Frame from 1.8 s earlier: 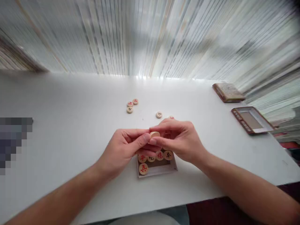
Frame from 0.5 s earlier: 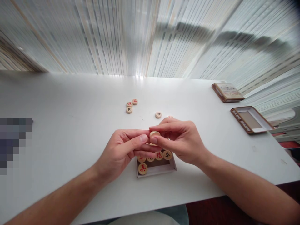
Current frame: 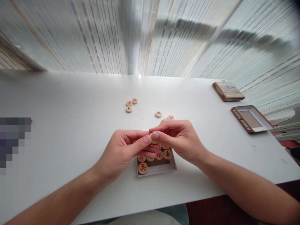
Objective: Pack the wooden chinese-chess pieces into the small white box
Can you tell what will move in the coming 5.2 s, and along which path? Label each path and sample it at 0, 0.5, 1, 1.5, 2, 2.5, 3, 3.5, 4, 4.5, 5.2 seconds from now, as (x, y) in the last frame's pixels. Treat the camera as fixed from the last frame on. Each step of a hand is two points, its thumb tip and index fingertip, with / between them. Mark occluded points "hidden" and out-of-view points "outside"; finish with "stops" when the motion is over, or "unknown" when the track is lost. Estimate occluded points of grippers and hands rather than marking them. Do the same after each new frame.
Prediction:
round wooden chess piece with black character: (154, 137) (151, 133) (151, 135) (150, 137) (159, 150) (155, 166) (152, 167) stops
left hand: (158, 137)/(161, 134) (152, 131)/(155, 127) (156, 136)/(165, 133) (153, 133)/(164, 137) (129, 115)/(138, 123) (134, 119)/(140, 126) (135, 120)/(141, 126) (136, 120)/(142, 127) (137, 120)/(141, 126) (136, 120)/(142, 126) (134, 118)/(139, 124)
right hand: (148, 140)/(149, 135) (148, 143)/(144, 127) (151, 142)/(145, 131) (150, 141)/(145, 135) (155, 158)/(160, 151) (155, 170)/(159, 167) (157, 173)/(156, 171) (154, 179)/(153, 171) (158, 164)/(154, 161) (157, 165)/(153, 160) (164, 146)/(158, 140)

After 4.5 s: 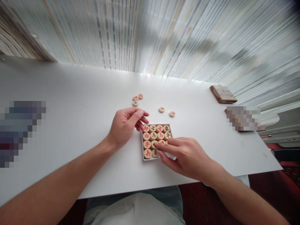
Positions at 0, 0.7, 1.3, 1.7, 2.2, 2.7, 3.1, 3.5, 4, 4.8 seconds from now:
round wooden chess piece with black character: (162, 109) (162, 109) (163, 107) (163, 109) (158, 120) (158, 120) (158, 120) (160, 121) (158, 121) (157, 122)
left hand: (145, 111)/(149, 117) (143, 109)/(147, 115) (120, 96)/(124, 100) (127, 102)/(130, 106) (158, 125)/(158, 123) (162, 128)/(161, 123) (161, 123)/(162, 122) (164, 127)/(164, 123) (158, 123)/(161, 123) (158, 125)/(159, 124)
right hand: (160, 151)/(156, 148) (168, 134)/(162, 130) (159, 110)/(160, 109) (161, 112)/(163, 111) (159, 125)/(156, 121) (158, 123)/(154, 116) (157, 127)/(157, 121) (158, 128)/(159, 124) (155, 130)/(156, 121) (158, 122)/(155, 122)

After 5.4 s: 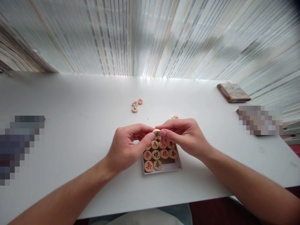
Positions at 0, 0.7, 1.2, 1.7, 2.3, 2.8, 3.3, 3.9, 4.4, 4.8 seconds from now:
round wooden chess piece with black character: (157, 134) (158, 132) (158, 130) (160, 136) (158, 132) (162, 136) (159, 134) (160, 137) stops
left hand: (156, 135)/(159, 134) (161, 134)/(160, 130) (163, 143)/(159, 128) (160, 142)/(163, 135) (162, 140)/(159, 128) (160, 142)/(164, 135) (160, 144)/(160, 129) (160, 143)/(162, 133) (158, 143)/(165, 135) (158, 144)/(166, 137)
right hand: (156, 137)/(154, 130) (157, 133)/(154, 125) (157, 139)/(155, 125) (155, 143)/(151, 132) (159, 138)/(151, 127) (156, 147)/(153, 135) (159, 139)/(152, 131) (158, 143)/(154, 134) (159, 149)/(158, 137) (158, 147)/(159, 138)

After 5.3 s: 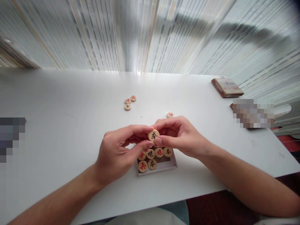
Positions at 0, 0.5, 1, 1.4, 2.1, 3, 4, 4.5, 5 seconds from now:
round wooden chess piece with black character: (154, 136) (156, 137) (151, 130) (151, 128) (152, 128) (149, 128) (151, 130) (152, 132) (153, 131)
left hand: (151, 142)/(155, 132) (152, 144)/(160, 135) (150, 139)/(152, 125) (149, 133)/(151, 128) (149, 134)/(150, 127) (149, 134)/(151, 123) (151, 134)/(159, 123) (149, 135)/(159, 128) (149, 134)/(158, 124)
right hand: (153, 152)/(147, 132) (152, 152)/(152, 137) (151, 141)/(146, 128) (150, 137)/(149, 128) (152, 132)/(150, 127) (151, 134)/(149, 124) (149, 137)/(153, 129) (147, 140)/(156, 133) (153, 134)/(155, 130)

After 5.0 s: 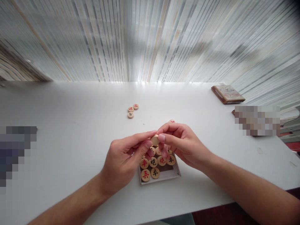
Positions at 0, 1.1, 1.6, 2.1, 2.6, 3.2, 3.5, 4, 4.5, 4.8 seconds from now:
round wooden chess piece with black character: (156, 140) (154, 141) (156, 144) (158, 146) (154, 139) (152, 144) (153, 146) (160, 165) (157, 171) (156, 173)
left hand: (152, 142)/(160, 133) (156, 148)/(159, 136) (155, 150)/(163, 138) (153, 151)/(162, 141) (153, 146)/(158, 130) (153, 141)/(160, 131) (154, 143)/(162, 133) (138, 126)/(145, 125) (143, 132)/(148, 130) (144, 133)/(149, 130)
right hand: (155, 143)/(157, 139) (153, 159)/(153, 143) (154, 150)/(158, 146) (155, 158)/(160, 146) (153, 153)/(154, 141) (153, 149)/(149, 143) (154, 151)/(153, 145) (163, 167)/(163, 165) (162, 178)/(162, 175) (165, 177)/(164, 176)

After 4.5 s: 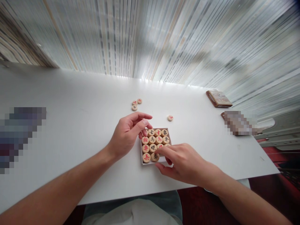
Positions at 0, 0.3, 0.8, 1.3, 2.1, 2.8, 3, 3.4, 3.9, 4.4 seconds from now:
round wooden chess piece with red character: (135, 103) (135, 103) (135, 103) (135, 103) (135, 103) (135, 103) (135, 103) (135, 103) (133, 103) (129, 107)
left hand: (149, 120)/(152, 119) (149, 120)/(153, 120) (148, 119)/(152, 119) (135, 117)/(135, 119) (78, 112)/(72, 116) (131, 110)/(129, 111) (130, 113)/(130, 113) (126, 107)/(129, 104) (131, 106)/(133, 104) (130, 108)/(130, 104)
right hand: (160, 162)/(159, 159) (162, 159)/(161, 159) (162, 158)/(160, 163) (166, 104)/(165, 106) (167, 110)/(165, 111) (172, 103)/(170, 106) (171, 105)/(169, 108) (168, 108)/(167, 111) stops

